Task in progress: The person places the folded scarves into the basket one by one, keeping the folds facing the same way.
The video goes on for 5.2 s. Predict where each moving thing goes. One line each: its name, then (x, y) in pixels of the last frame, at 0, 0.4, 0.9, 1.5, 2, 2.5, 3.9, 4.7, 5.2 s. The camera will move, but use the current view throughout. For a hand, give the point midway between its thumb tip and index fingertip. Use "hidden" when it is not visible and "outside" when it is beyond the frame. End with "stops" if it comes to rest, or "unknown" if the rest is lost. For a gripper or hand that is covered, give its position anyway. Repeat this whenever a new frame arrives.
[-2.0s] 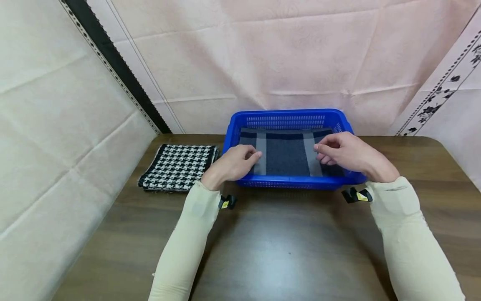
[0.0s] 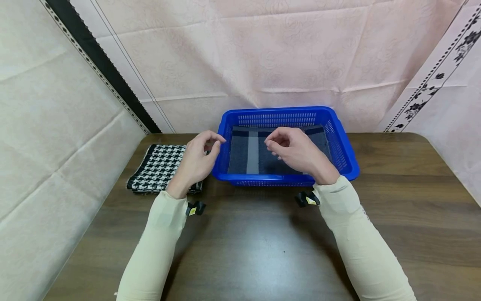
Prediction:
left hand: (221, 142) (214, 141) (205, 143) (190, 145) (176, 145) (164, 143) (155, 149) (149, 157) (146, 159)
right hand: (265, 144) (256, 144) (246, 145) (233, 149) (219, 153) (207, 156) (177, 169) (183, 170) (192, 169)

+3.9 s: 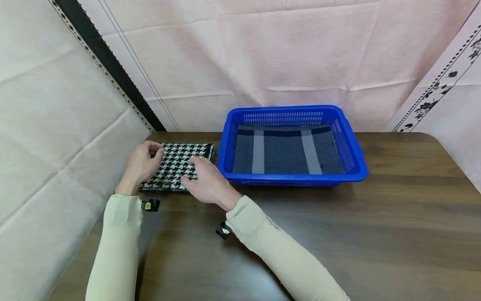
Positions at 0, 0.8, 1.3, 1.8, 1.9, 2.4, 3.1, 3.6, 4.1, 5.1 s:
left hand: (161, 148) (154, 155) (151, 157) (146, 161) (148, 166) (146, 168) (144, 166) (144, 168) (142, 166) (135, 159)
right hand: (183, 168) (188, 168) (197, 168) (206, 164) (206, 165) (199, 181) (200, 170) (198, 168) (196, 166) (191, 164)

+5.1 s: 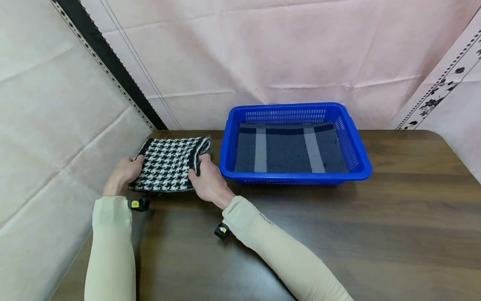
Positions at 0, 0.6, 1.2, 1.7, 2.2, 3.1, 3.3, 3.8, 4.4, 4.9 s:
black and white houndstooth scarf: (170, 164) (168, 162) (167, 160) (168, 159) (172, 159) (177, 155) (178, 154) (183, 153) (190, 151) (194, 148)
left hand: (137, 158) (135, 155) (133, 153) (138, 154) (142, 156) (147, 153) (147, 152) (148, 149) (155, 146) (159, 143)
right hand: (193, 162) (191, 160) (191, 159) (192, 158) (195, 158) (199, 155) (201, 154) (207, 151) (216, 148) (222, 144)

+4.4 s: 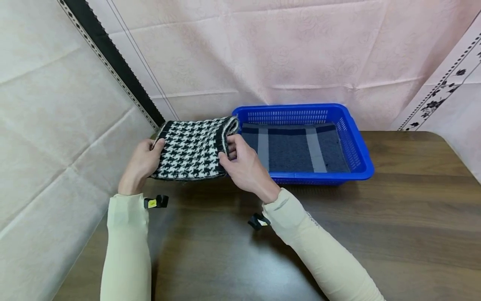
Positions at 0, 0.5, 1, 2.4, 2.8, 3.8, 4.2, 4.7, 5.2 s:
black and white houndstooth scarf: (193, 150) (197, 147) (203, 145) (222, 139) (230, 137) (244, 134) (250, 133) (260, 131) (269, 131)
left hand: (159, 145) (163, 142) (168, 140) (184, 135) (193, 135) (207, 129) (212, 128) (222, 126) (231, 125)
right hand: (220, 147) (225, 143) (232, 141) (252, 134) (261, 134) (278, 131) (285, 131) (296, 129) (303, 130)

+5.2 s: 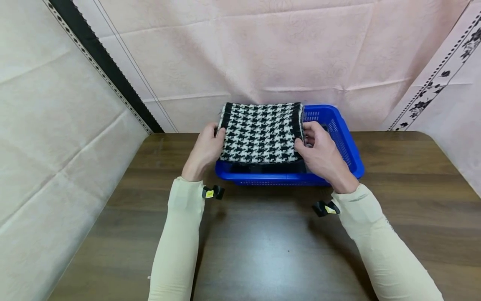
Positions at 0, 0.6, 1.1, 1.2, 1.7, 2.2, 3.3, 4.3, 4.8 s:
black and white houndstooth scarf: (262, 133) (272, 131) (284, 132) (285, 134) (286, 137) (285, 140) (284, 144) stops
left hand: (223, 128) (234, 127) (244, 127) (245, 128) (247, 130) (247, 131) (247, 140) stops
right hand: (295, 132) (307, 130) (317, 131) (319, 132) (319, 136) (317, 138) (317, 141) (321, 142) (321, 144)

